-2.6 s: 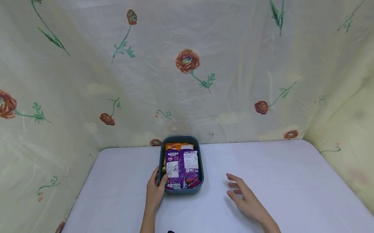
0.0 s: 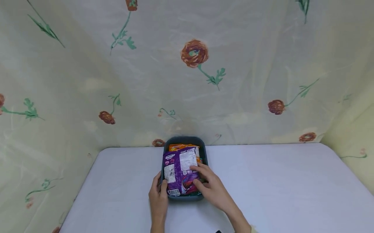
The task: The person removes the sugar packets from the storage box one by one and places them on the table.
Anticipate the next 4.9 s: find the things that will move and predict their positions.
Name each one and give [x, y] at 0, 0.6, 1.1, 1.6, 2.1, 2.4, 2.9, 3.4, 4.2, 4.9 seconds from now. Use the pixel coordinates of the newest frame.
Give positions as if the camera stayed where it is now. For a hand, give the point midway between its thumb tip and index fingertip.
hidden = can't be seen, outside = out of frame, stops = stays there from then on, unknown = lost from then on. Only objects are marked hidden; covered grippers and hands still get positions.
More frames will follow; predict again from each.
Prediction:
purple candy packet with white labels: [181, 172] [184, 170] [193, 167] [206, 163] [215, 159] [220, 157] [224, 159] [223, 160] [221, 163] [222, 164]
right hand: [198, 169] [202, 167] [211, 162] [221, 157] [230, 153] [234, 152] [238, 151] [239, 153] [238, 158] [238, 161]

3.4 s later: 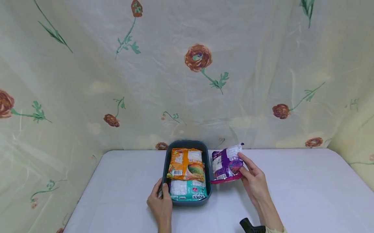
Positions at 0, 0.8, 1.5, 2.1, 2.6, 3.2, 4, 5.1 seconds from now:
right hand: [242, 157] [241, 162] [242, 165] [243, 165] [248, 163] [232, 164] [211, 169] [199, 159]

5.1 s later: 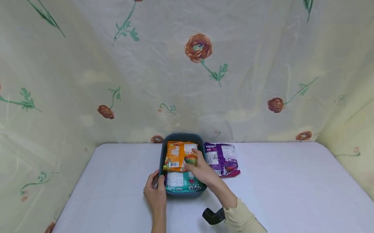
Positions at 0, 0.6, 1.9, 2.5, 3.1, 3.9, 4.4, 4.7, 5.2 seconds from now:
orange mango candy packet: [182, 157] [181, 157] [179, 155] [180, 156] [193, 157] [205, 157] [208, 155] [210, 155] [216, 152]
right hand: [196, 153] [196, 151] [198, 145] [197, 148] [210, 149] [221, 148] [224, 147] [227, 146] [233, 143]

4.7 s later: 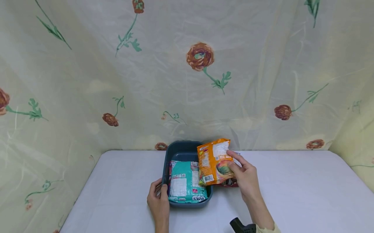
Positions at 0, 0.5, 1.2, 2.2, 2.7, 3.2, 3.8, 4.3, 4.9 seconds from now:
orange mango candy packet: [214, 162] [220, 160] [231, 160] [243, 159] [251, 159] [256, 159] [258, 162] [260, 164] [260, 168]
right hand: [232, 154] [238, 151] [247, 150] [259, 149] [266, 149] [270, 150] [272, 151] [275, 154] [279, 163]

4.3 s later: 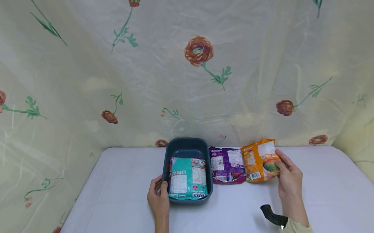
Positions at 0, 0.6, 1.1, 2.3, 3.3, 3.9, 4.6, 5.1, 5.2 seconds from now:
right hand: [276, 151] [280, 160] [277, 162] [272, 154] [231, 152] [209, 159] [195, 165] stops

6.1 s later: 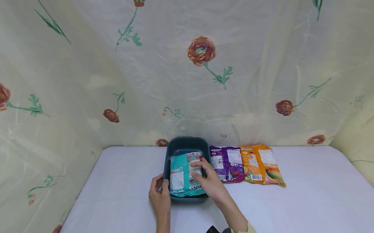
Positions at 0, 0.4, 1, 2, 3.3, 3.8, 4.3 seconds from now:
teal Fox's candy packet: [187, 174] [186, 173] [186, 173] [189, 170] [200, 173] [207, 174] [212, 175]
right hand: [199, 165] [198, 162] [199, 162] [206, 160] [218, 163] [223, 165] [229, 167]

